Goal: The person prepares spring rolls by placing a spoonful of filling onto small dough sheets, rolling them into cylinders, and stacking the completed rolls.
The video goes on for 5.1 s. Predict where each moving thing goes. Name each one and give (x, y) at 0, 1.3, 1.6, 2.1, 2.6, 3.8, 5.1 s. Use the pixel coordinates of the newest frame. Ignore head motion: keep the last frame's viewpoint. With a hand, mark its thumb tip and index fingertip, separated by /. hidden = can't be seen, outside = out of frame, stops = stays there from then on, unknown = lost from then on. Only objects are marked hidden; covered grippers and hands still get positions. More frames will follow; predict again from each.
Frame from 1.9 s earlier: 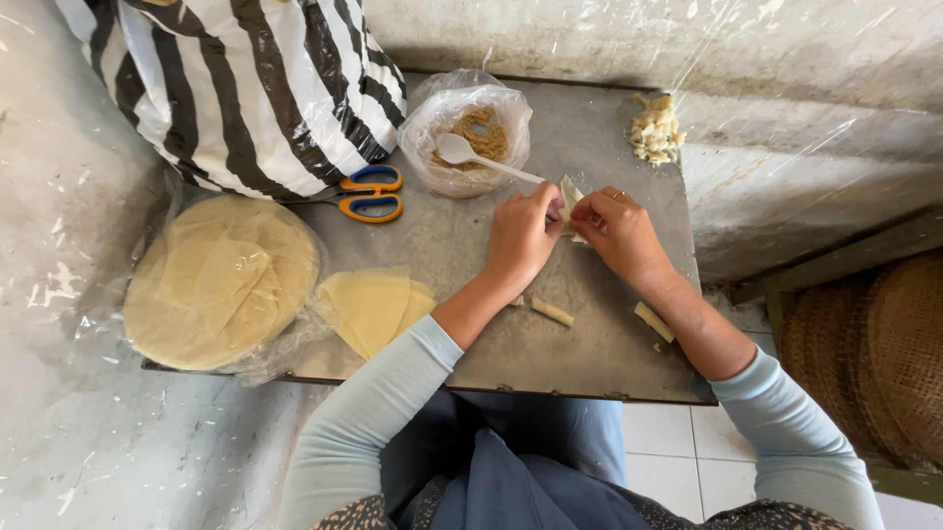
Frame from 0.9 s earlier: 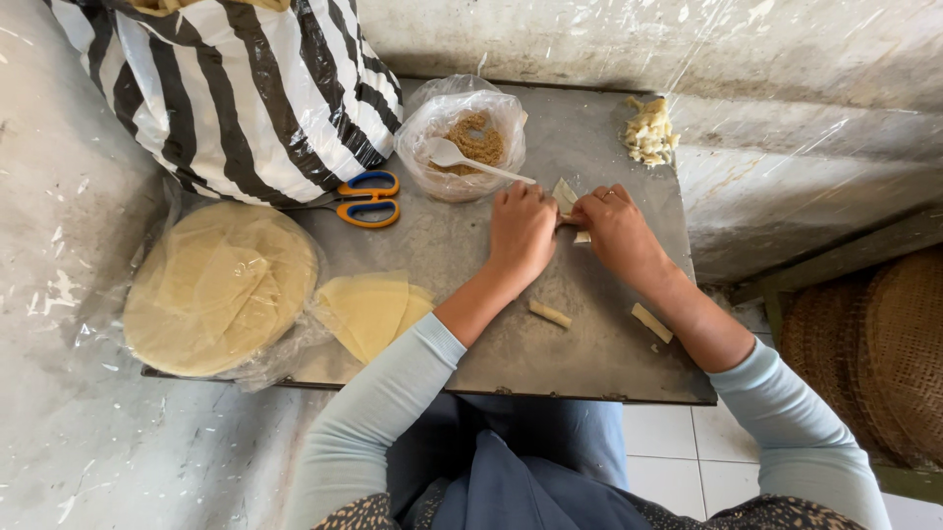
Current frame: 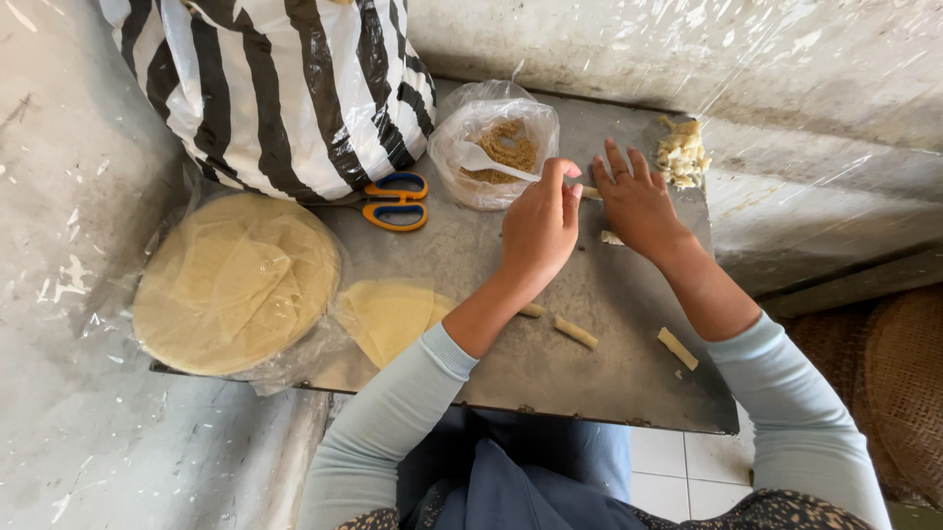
small spring roll: (576, 333) (578, 314) hidden hidden hidden hidden hidden
small spring roll: (678, 349) (655, 313) hidden hidden hidden hidden hidden
stack of triangular dough sheets: (393, 317) (393, 317) (393, 317) (393, 317) (389, 297) (511, 276) (552, 277)
left hand: (579, 185)/(571, 172) (573, 319)/(582, 297) (583, 295)/(579, 267) (475, 325)/(436, 261) (402, 342)/(395, 319) (442, 297)/(439, 244) (531, 245)/(551, 242)
right hand: (615, 201)/(599, 160) (645, 327)/(640, 297) (614, 296)/(595, 277) (460, 67)/(448, 55) outside (507, 286)/(509, 212) (639, 198)/(664, 172)

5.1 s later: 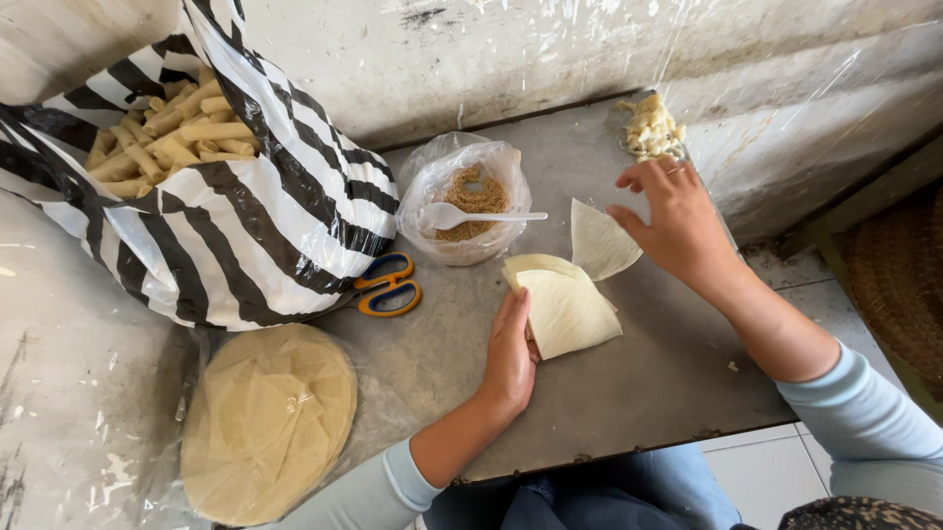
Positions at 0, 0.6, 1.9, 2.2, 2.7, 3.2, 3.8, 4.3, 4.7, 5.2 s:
stack of triangular dough sheets: (561, 305) (546, 304) (581, 352) (582, 351) (576, 348) (554, 312) (548, 302) (550, 303) (546, 326) (512, 297)
triangular dough sheet: hidden hidden (581, 261) (581, 254) (584, 256) (589, 243) stops
triangular dough sheet: hidden hidden hidden hidden hidden hidden hidden (571, 295) (596, 273) (592, 272)
left hand: (523, 295)/(543, 282) (501, 291)/(542, 287) (572, 328)/(582, 321) (572, 327)/(581, 320) (564, 322)/(574, 314) (515, 303)/(552, 305) (512, 298)/(548, 296) (550, 310)/(554, 288) (526, 303)/(533, 292) (497, 295)/(503, 274)
right hand: (611, 216)/(624, 186) (566, 336)/(557, 324) (594, 248)/(585, 228) (595, 241)/(597, 211) (595, 249)/(603, 208) (575, 365)/(572, 335) (587, 344)/(568, 327) (594, 289)/(587, 290) (608, 251)/(581, 256) (595, 261)/(607, 230)

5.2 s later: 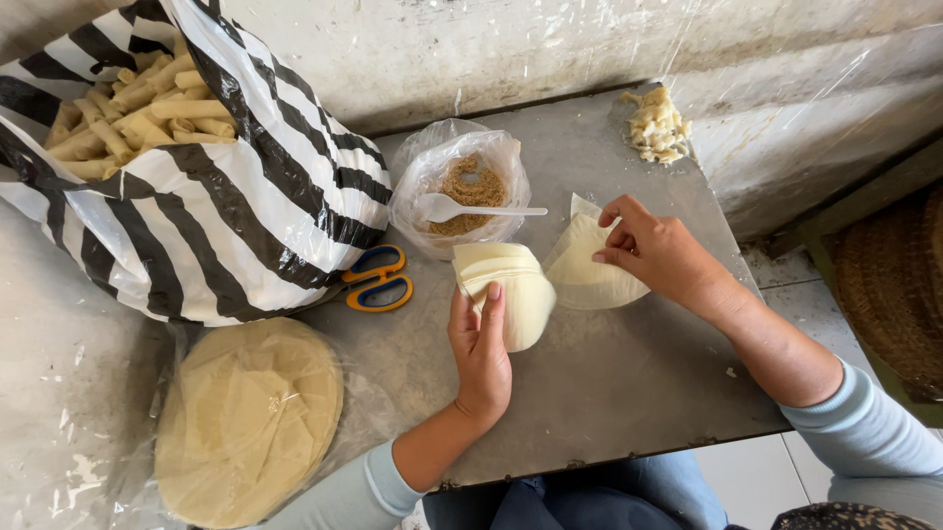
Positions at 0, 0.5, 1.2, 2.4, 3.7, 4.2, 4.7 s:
stack of triangular dough sheets: (508, 291) (533, 295) (516, 272) (532, 290) (499, 264) (514, 273) (520, 270)
triangular dough sheet: hidden hidden hidden (585, 326) (603, 350) stops
left hand: (493, 291)/(500, 269) (504, 290)/(523, 272) (506, 282)/(517, 262) (550, 293)/(537, 251) (491, 255)/(488, 243) (496, 258)/(504, 248) (480, 257)/(507, 252)
right hand: (595, 257)/(610, 224) (595, 257)/(610, 235) (571, 327)/(554, 307) (593, 225)/(578, 228) (594, 281)/(603, 246) (585, 273)/(594, 239) (564, 329)/(547, 312)

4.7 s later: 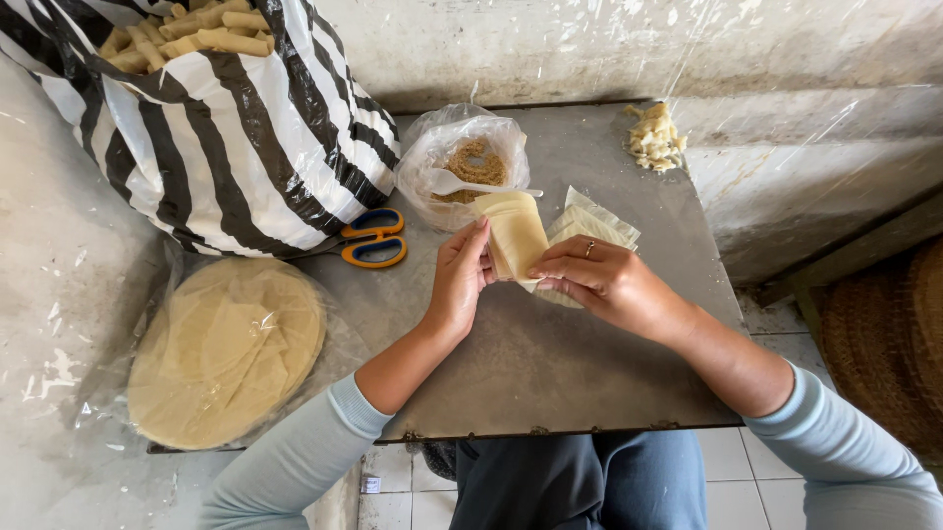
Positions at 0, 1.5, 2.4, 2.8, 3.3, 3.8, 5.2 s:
stack of triangular dough sheets: (516, 236) (483, 231) (510, 245) (517, 250) (487, 231) (501, 240) (515, 243)
triangular dough sheet: hidden (583, 301) (560, 299) (560, 299) hidden hidden hidden
left hand: (480, 223)/(505, 225) (457, 211)/(472, 208) (491, 229)/(507, 225) (498, 235)/(511, 235) (466, 219)/(481, 211) (482, 225)/(497, 215) (502, 235)/(514, 225)
right hand: (550, 290)/(535, 270) (572, 277)/(575, 256) (559, 287)/(565, 250) (554, 297)/(548, 279) (585, 290)/(582, 278) (591, 284)/(601, 263) (595, 301)/(606, 276)

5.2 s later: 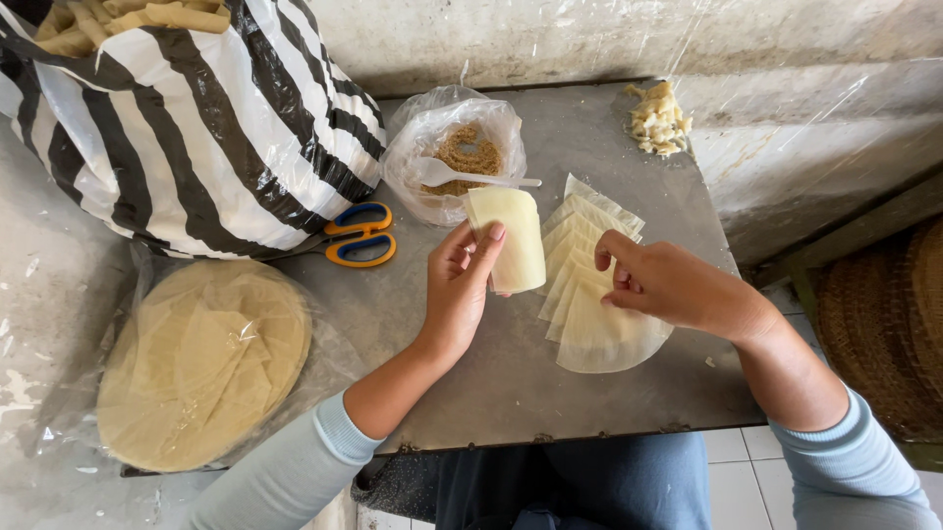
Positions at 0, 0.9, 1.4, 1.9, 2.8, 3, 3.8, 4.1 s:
stack of triangular dough sheets: (511, 238) (544, 273) (510, 255) (527, 266) (540, 303) (545, 324) (558, 347) (559, 348)
triangular dough sheet: hidden hidden (585, 342) (603, 351) (601, 352) (601, 352) hidden hidden
left hand: (498, 231)/(510, 220) (525, 252)/(537, 256) (488, 228)/(493, 240) (498, 232)/(505, 239) (537, 255)/(535, 268) (548, 265)/(545, 277) (555, 287)/(562, 289) (557, 286)/(563, 283)
right hand: (597, 298)/(608, 271) (568, 298)/(548, 262) (606, 325)/(599, 296) (620, 334)/(622, 282) (627, 338)/(622, 328) (622, 341)/(626, 312) (595, 346)/(571, 321) (603, 339)/(560, 305)

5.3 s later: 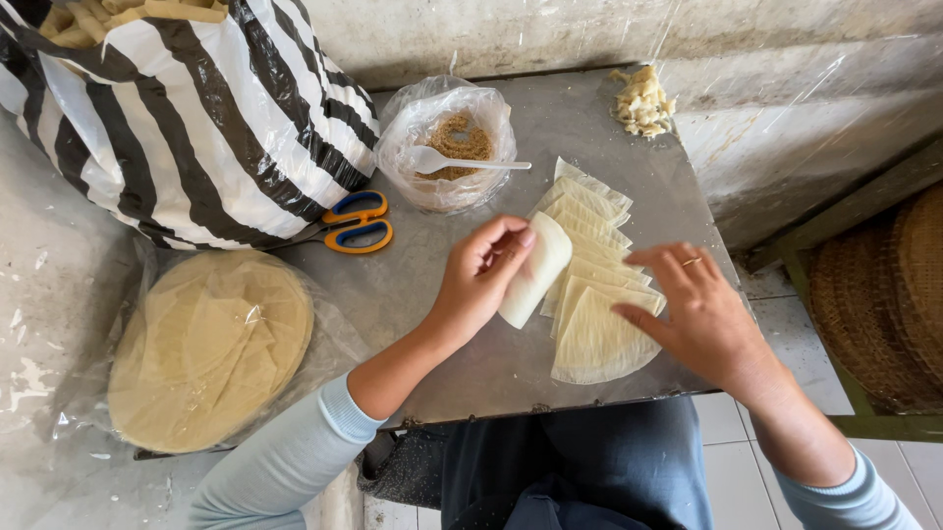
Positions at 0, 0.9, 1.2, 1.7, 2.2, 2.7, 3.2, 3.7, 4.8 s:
stack of triangular dough sheets: (536, 269) (599, 361) (599, 364) (598, 364) (606, 365) stops
left hand: (533, 241)/(537, 246) (579, 342)/(585, 286) (585, 341)/(596, 294) (584, 341)/(585, 324) (592, 343)/(582, 332) (591, 344)/(581, 331) (580, 335)/(576, 328) (578, 338)/(556, 302) (573, 340)/(551, 296)
right hand: (615, 308)/(631, 261) (634, 369)/(655, 338) (635, 366)/(654, 336) (631, 369)/(641, 331) (711, 140)/(694, 118) (687, 116)/(643, 107) (724, 111)/(682, 113) (636, 319)/(596, 314) (666, 289)/(582, 319)

